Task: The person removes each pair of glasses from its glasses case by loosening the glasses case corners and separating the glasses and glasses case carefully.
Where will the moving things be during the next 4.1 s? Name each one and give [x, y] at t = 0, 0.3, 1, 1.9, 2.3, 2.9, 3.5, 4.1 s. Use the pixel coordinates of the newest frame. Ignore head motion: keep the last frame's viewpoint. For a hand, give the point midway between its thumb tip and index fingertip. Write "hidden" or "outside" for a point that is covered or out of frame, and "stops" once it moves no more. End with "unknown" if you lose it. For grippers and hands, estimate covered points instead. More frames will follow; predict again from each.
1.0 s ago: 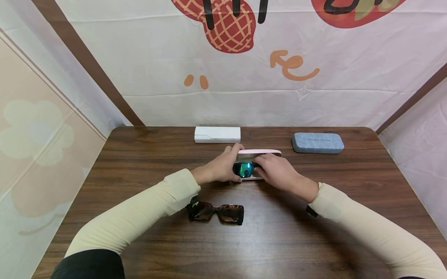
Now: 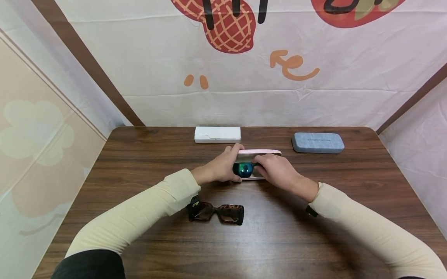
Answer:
green sunglasses with blue mirrored lenses: [255, 168] [254, 168] [255, 168] [254, 168] [256, 165] [260, 165] [266, 167] [271, 170]
right hand: [246, 167] [245, 167] [245, 167] [245, 168] [247, 165] [251, 164] [257, 166] [262, 169]

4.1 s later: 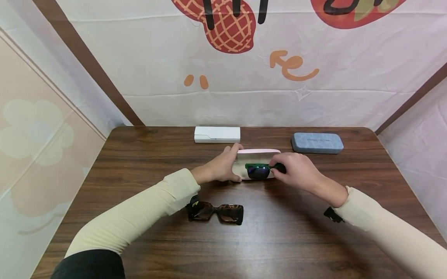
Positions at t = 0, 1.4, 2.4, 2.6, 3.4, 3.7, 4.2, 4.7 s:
green sunglasses with blue mirrored lenses: [270, 170] [277, 195] [277, 208] stops
right hand: [262, 169] [270, 194] [269, 207] stops

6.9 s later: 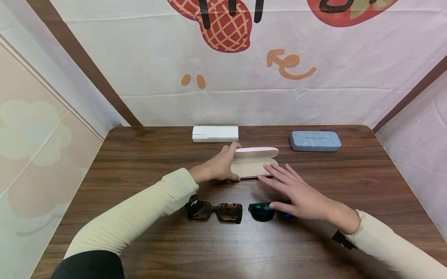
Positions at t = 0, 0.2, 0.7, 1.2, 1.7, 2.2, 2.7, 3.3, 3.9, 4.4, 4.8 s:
right hand: [255, 191] [255, 188] [255, 175] [258, 160] [258, 152] [259, 145] [262, 142] [258, 147] [254, 148] stops

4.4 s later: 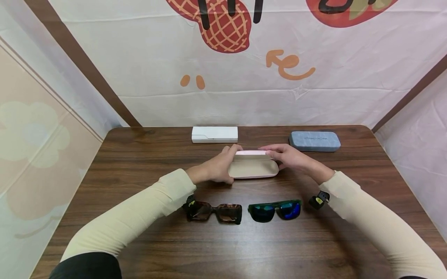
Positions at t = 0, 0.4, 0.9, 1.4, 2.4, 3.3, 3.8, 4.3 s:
right hand: [254, 150] [254, 152] [254, 153] [254, 155] [255, 168] stops

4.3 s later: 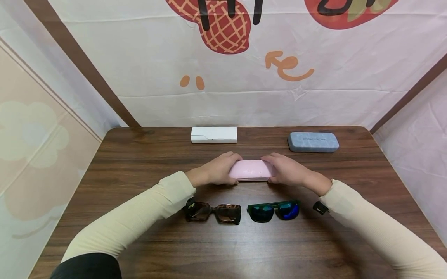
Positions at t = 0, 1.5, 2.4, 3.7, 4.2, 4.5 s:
pink glasses case: [252, 170] [244, 163] [225, 156] [212, 152] stops
left hand: [231, 171] [224, 164] [207, 157] [194, 152] stops
right hand: [255, 169] [248, 161] [231, 155] [217, 151] stops

